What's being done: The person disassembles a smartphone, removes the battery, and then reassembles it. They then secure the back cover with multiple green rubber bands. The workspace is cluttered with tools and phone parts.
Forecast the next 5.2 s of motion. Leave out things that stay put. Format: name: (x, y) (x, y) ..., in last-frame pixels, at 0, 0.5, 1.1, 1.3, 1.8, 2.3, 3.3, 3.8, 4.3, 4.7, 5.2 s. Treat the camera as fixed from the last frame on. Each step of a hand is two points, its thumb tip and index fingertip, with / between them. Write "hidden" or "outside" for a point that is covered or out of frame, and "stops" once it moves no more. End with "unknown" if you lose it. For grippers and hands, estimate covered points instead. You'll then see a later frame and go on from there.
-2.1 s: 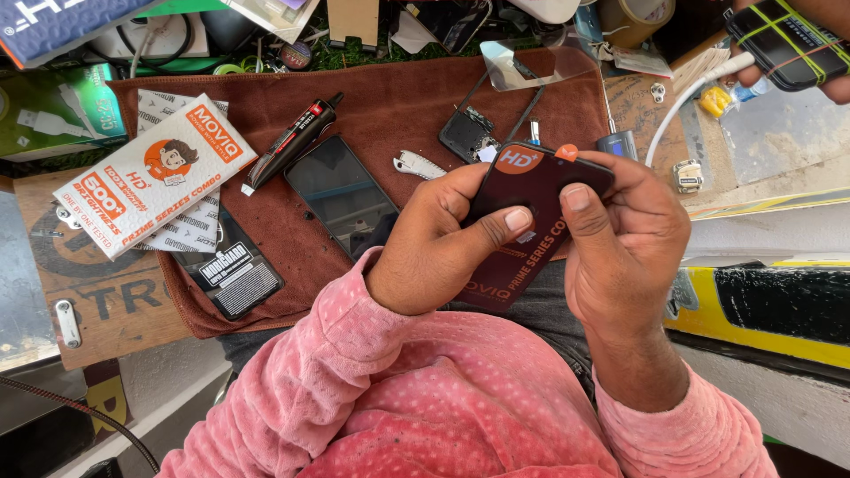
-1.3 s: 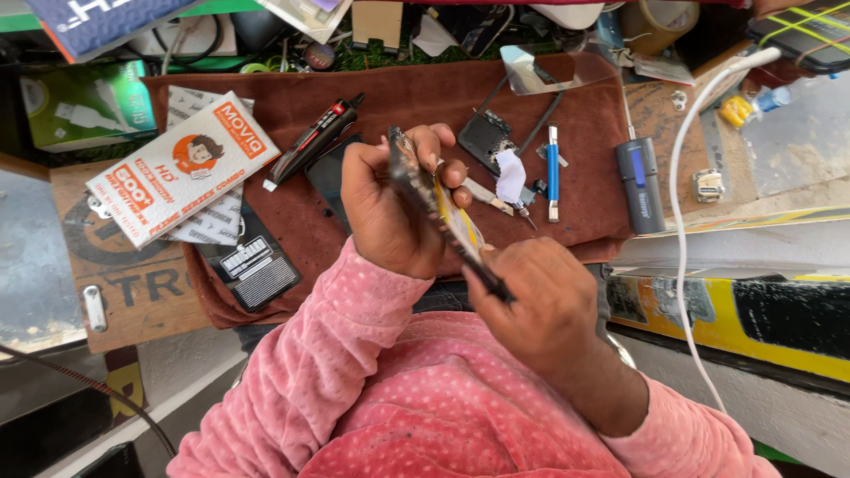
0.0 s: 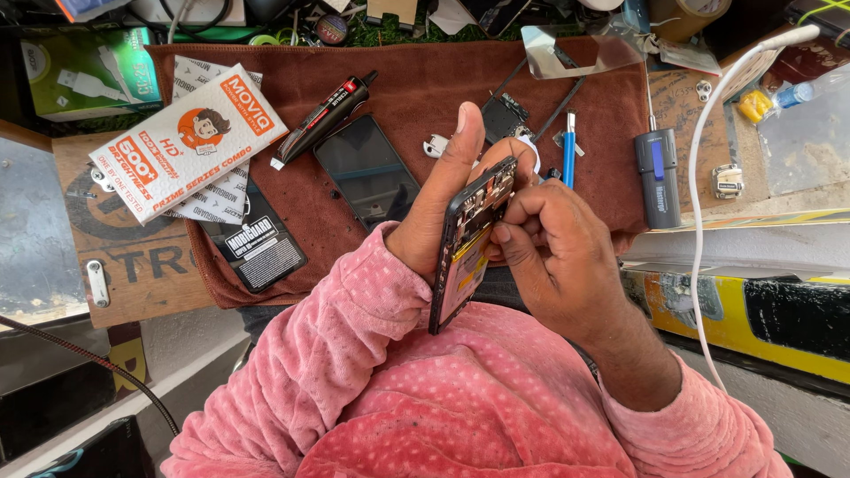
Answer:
smartphone with MOVIQ screen film: (471, 243) (469, 245) (459, 242) (459, 242) (447, 229) (458, 237) (482, 188) (497, 180) (497, 197) (496, 203) (494, 203)
left hand: (452, 107)/(520, 188) (476, 109)/(520, 191) (468, 101)/(502, 188) (479, 110)/(485, 189) (443, 93)/(469, 179) (457, 105)/(479, 190) (415, 95)/(460, 126) (519, 152)/(520, 132) (511, 160)/(519, 144) (514, 164)/(521, 145) (518, 169)/(520, 149)
right hand: (498, 226)/(506, 220) (499, 226)/(511, 219) (476, 241)/(478, 218) (475, 239)/(473, 217) (470, 245)/(471, 202) (486, 240)/(487, 201) (488, 232)/(500, 205) (518, 222)/(510, 203) (552, 210)/(527, 199) (546, 215)/(521, 208) (545, 215)/(520, 212)

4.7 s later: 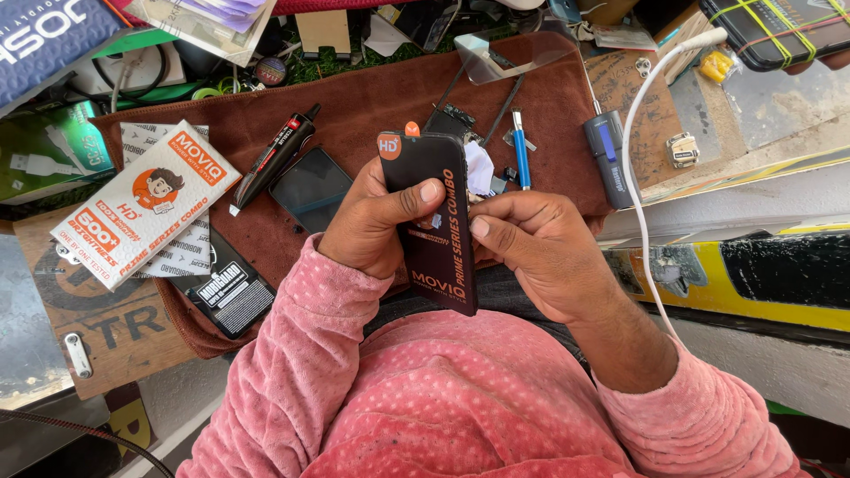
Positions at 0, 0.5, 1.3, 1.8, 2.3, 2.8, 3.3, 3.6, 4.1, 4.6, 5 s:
smartphone with MOVIQ screen film: (433, 222) (431, 222) (428, 222) (426, 223) (426, 223) (425, 222) (425, 222) (425, 223) (425, 222) (397, 184) (401, 190)
left hand: (436, 184)/(446, 163) (442, 188)/(445, 167) (441, 193)/(444, 168) (440, 193)/(442, 168) (440, 191)/(443, 169) (440, 191)/(441, 170) (441, 191)/(441, 170) (441, 193)/(441, 175) (441, 191)/(440, 175) (395, 142)/(391, 119) (402, 147)/(397, 131)
right hand: (484, 225)/(462, 221) (484, 225)/(462, 225) (484, 225)/(462, 222) (482, 224)/(462, 220) (483, 224)/(461, 221) (480, 224)/(461, 219) (480, 223)/(461, 219) (481, 223)/(460, 220) (478, 222)/(458, 219) (451, 240)/(431, 225) (445, 245)/(435, 230)

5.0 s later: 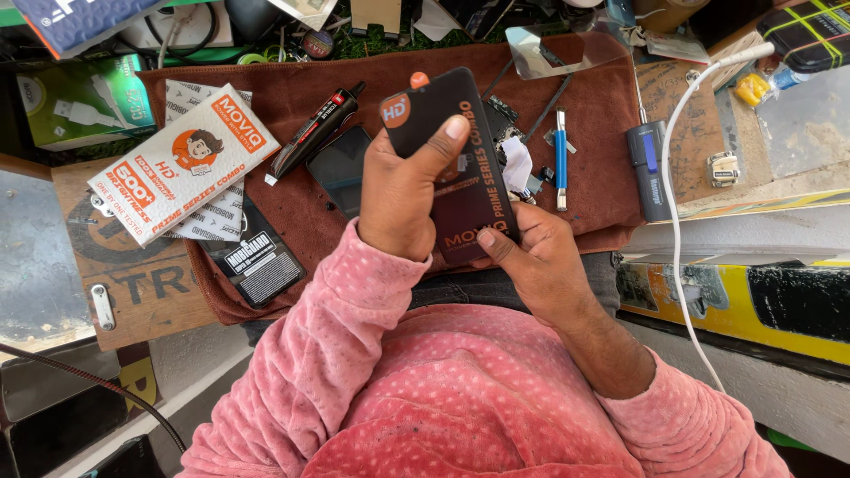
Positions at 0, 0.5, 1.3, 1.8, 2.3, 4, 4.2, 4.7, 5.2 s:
smartphone with MOVIQ screen film: (450, 170) (460, 173) (418, 171) (367, 205) (374, 199) (367, 204) stops
bunch of green rubber bands: hidden outside outside hidden hidden outside (495, 224) (485, 213) (487, 204)
left hand: (458, 125)/(452, 109) (451, 145)/(464, 101) (429, 130)/(432, 103) (374, 183)/(359, 160) (376, 184)/(359, 155) (399, 82)/(423, 37) (477, 231)/(501, 201) (471, 215)/(474, 201) (476, 204)/(492, 180)
right hand: (482, 231)/(472, 216) (476, 229)/(464, 211) (452, 264)/(444, 248) (444, 270)/(436, 258) (438, 274)/(431, 263) (471, 233)/(450, 232) (514, 191)/(468, 197) (504, 191)/(471, 186) (513, 182)/(483, 177)

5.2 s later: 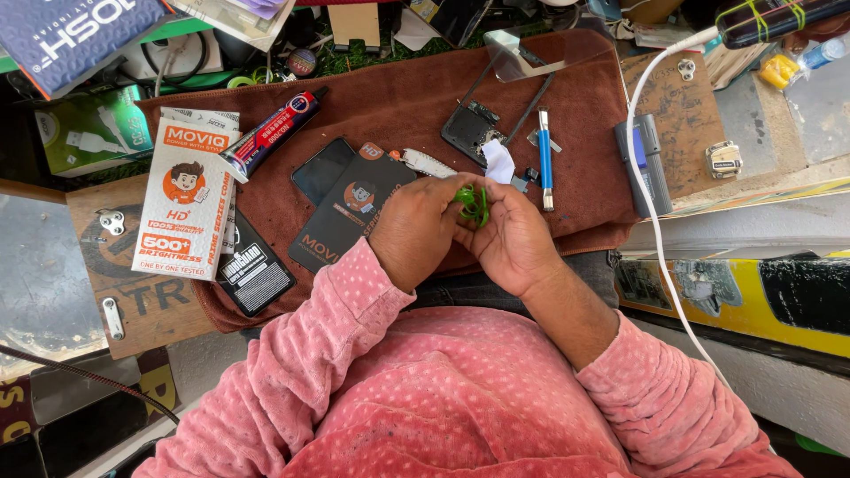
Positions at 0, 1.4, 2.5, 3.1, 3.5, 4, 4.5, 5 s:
bunch of green rubber bands: (471, 204) (457, 193) (449, 192) (449, 191) (449, 189) (455, 185) (464, 186) (445, 172)
green rubber band: hidden hidden hidden (477, 202) (502, 186) hidden hidden hidden
blue-handled cleaning brush: (545, 159) (563, 146) hidden hidden hidden hidden outside outside
left hand: (451, 205)/(466, 181) (451, 206)/(455, 196) (438, 196)/(437, 190) (439, 190)/(439, 185) (452, 208)/(451, 173) (465, 195)/(460, 154) (489, 200)/(479, 153) (454, 184)/(446, 139)
right hand: (490, 182)/(462, 179) (557, 160)/(568, 130) (463, 201)/(467, 191) (513, 206)/(488, 220) (536, 200)/(512, 168) (592, 276)/(591, 210) outside (552, 60)/outside

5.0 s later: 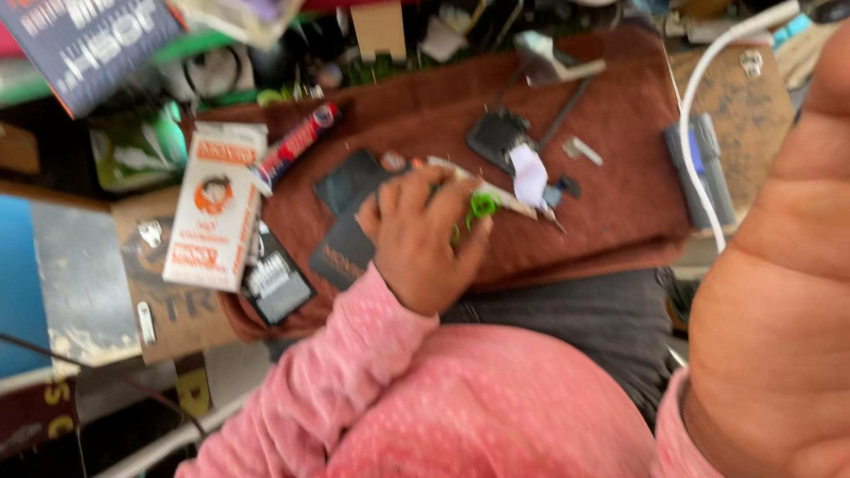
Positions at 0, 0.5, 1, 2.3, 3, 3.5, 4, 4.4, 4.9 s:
smartphone with MOVIQ screen film: (365, 228) (382, 262) (380, 261) (454, 283) (461, 261) (448, 254) (464, 251) (472, 263) (446, 252)
bunch of green rubber bands: (475, 208) (441, 261) stops
green rubber band: hidden (646, 156) (506, 260) (496, 239) (594, 205) (512, 190) (482, 208) (487, 271) (467, 212)
left hand: (486, 226)/(476, 184) (393, 248)/(356, 197) (399, 244)/(381, 213) (444, 260)/(459, 225) (457, 242)/(465, 206) (444, 210)/(470, 190) (459, 213)/(473, 186) (479, 274)/(493, 247) (459, 223)/(468, 208)
right hand: (578, 106)/(585, 31) (627, 323)/(602, 239) (489, 295)/(494, 221) (557, 279)/(555, 250) (769, 256)/(709, 105) (681, 187)/(590, 224) (737, 249)/(553, 204) (541, 359)/(480, 285) (513, 293)/(502, 252)

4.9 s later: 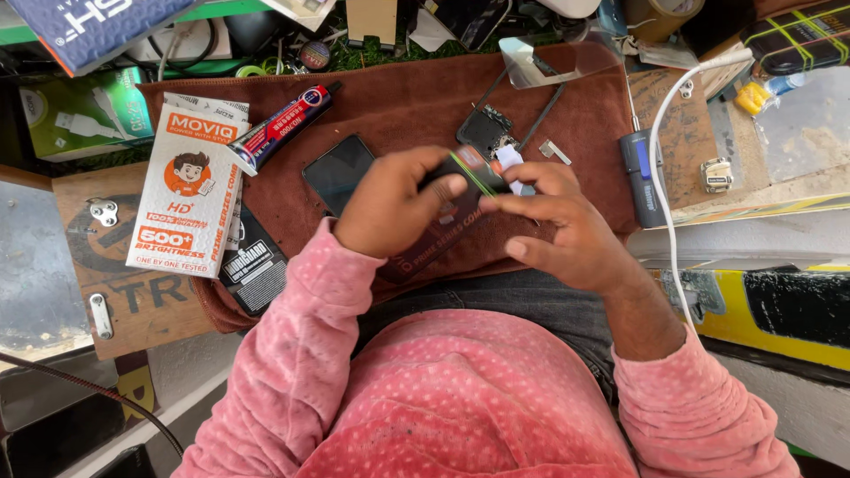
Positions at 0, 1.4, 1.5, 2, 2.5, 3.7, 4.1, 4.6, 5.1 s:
smartphone with MOVIQ screen film: (449, 210) (423, 142) (417, 139) (450, 158) (466, 155) (511, 198) (505, 174) (497, 204) (440, 149)
green rubber band: (470, 174) (410, 73) (404, 69) (459, 93) (504, 133) (546, 193) (534, 120) (507, 139) (444, 69)
green rubber band: hidden hidden (481, 200) (512, 188) (551, 201) (498, 213) (503, 194) (488, 211) (553, 176)
left hand: (462, 183)/(470, 171) (406, 139)/(433, 121) (400, 137)/(429, 121) (447, 158)/(453, 139) (462, 183)/(459, 165) (478, 201)/(487, 186) (489, 183)/(460, 153) (441, 164)/(530, 209) (361, 132)/(482, 142)
right hand: (510, 255)/(499, 218) (474, 190)/(456, 190) (507, 189)/(496, 201) (535, 185)/(502, 168) (502, 247)/(558, 148) (512, 242)/(530, 157) (535, 218)/(524, 216) (529, 197)/(519, 220) (809, 186)/(729, 209)

